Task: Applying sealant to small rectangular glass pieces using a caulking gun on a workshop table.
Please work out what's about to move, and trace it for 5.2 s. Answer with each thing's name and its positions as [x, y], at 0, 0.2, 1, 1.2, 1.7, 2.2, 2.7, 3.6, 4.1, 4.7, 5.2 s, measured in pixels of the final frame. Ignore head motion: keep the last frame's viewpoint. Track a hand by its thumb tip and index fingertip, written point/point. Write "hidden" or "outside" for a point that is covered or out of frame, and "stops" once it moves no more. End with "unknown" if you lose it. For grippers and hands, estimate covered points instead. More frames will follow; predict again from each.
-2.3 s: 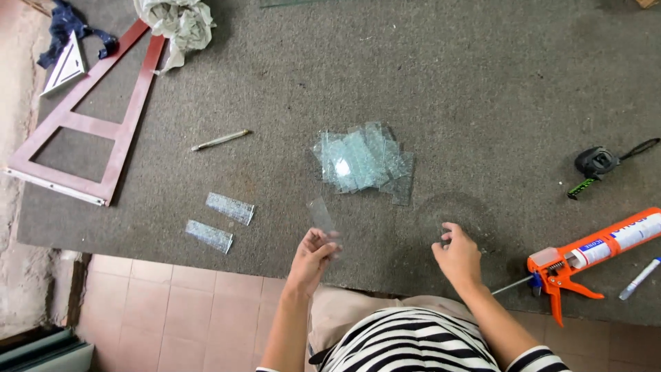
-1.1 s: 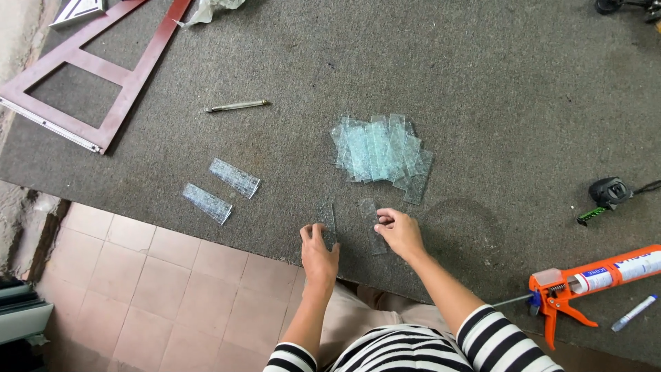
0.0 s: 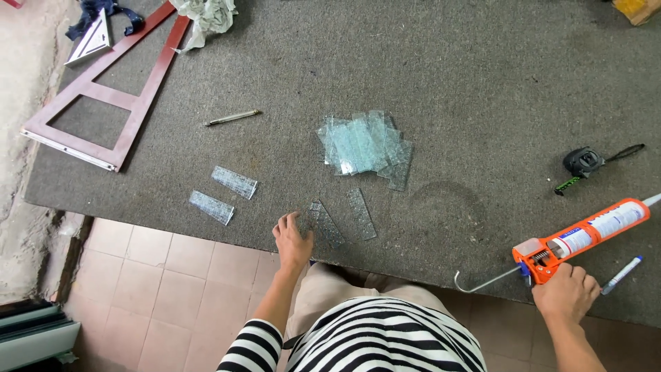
orange caulking gun: [573, 242] [585, 249] [380, 262] [372, 260] [370, 258] [371, 257] [375, 257] [403, 290] [401, 288] [402, 289] [449, 283]
left hand: [309, 233]/[298, 215] [300, 243]/[290, 224] [295, 257]/[300, 223] [291, 260]/[299, 227] [290, 261]/[298, 227] [292, 262]/[299, 227] [292, 261]/[300, 226] [308, 269]/[322, 237] [306, 269]/[322, 238] stops
right hand: [541, 286]/[562, 276] [555, 290]/[581, 285] [398, 324]/[387, 313] [390, 323]/[378, 314] [389, 314]/[380, 310] [389, 310]/[385, 311] [393, 320]/[381, 311] [418, 356]/[405, 346] [416, 354]/[407, 347] [417, 348]/[412, 351] [460, 349]/[447, 335]

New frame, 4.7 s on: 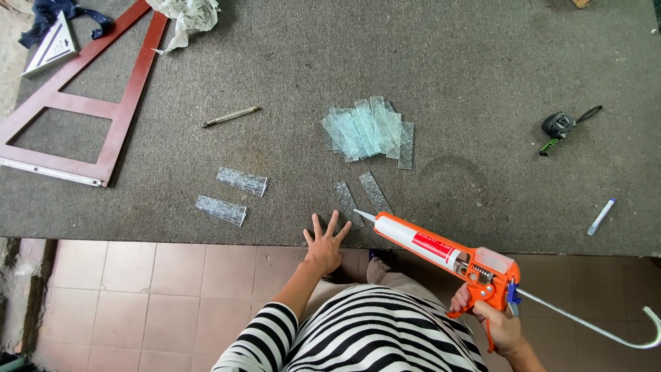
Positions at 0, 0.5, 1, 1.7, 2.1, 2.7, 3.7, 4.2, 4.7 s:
orange caulking gun: [444, 252] [496, 234] [529, 176] [509, 199] stops
small textured glass strip: [375, 193] [375, 193] [375, 193] [375, 193] [370, 185] [361, 180] [325, 193] stops
left hand: [338, 254]/[349, 221] [336, 253]/[350, 222] [345, 253]/[352, 221] [356, 230]/[332, 180] [350, 229]/[330, 179] [333, 221]/[298, 182] [305, 186]/[300, 180] [306, 181]/[302, 180] [307, 181]/[303, 181]
right hand: [469, 302]/[465, 305] [518, 288]/[505, 278] [499, 241]/[527, 218] [407, 208]/[418, 192] [374, 205]/[383, 188] [363, 201]/[372, 188] [335, 193]/[333, 191] stops

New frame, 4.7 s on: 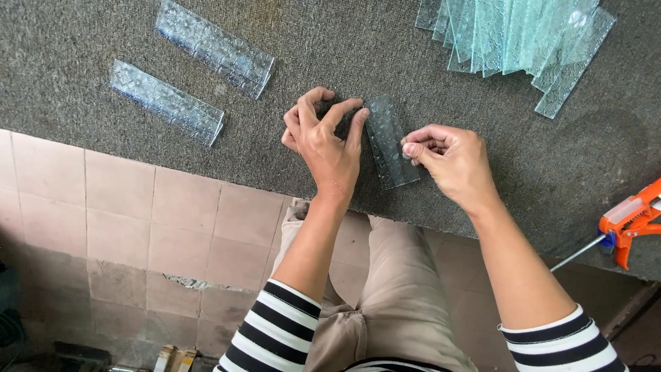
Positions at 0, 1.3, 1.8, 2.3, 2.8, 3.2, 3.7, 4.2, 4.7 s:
right hand: [406, 146]/[402, 141] [404, 147]/[403, 142] [406, 147]/[405, 140] [406, 147]/[406, 140] [405, 149]/[407, 141] [404, 149]/[407, 142] [393, 150]/[389, 119] [390, 150]/[384, 121] [410, 154]/[401, 131]

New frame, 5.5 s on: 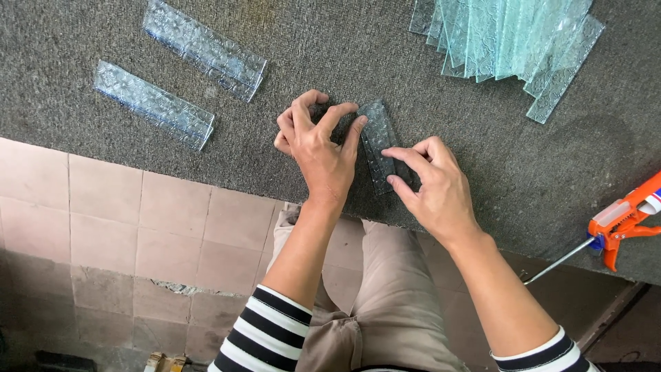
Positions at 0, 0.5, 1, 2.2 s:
small textured glass strip: [376, 149] [376, 149] [376, 149] [395, 207]
small textured glass strip: [383, 145] [384, 144] [388, 153] [416, 215]
left hand: [362, 115]/[352, 112] [362, 116]/[352, 112] [328, 139]/[350, 115] [375, 213]/[373, 200]
right hand: [392, 178]/[387, 154] [392, 178]/[389, 153] [388, 244]/[388, 227] [401, 261]/[404, 248]

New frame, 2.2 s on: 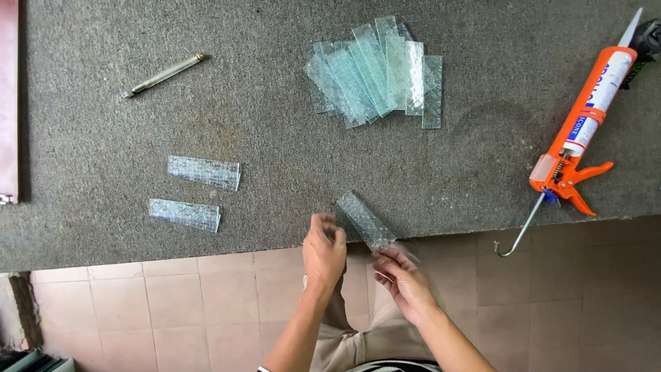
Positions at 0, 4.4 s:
small textured glass strip: [366, 223] [107, 232]
small textured glass strip: [370, 221] [110, 229]
left hand: [337, 229]/[333, 221] [400, 98]/[385, 61]
right hand: [379, 262]/[380, 252] [502, 180]/[488, 175]

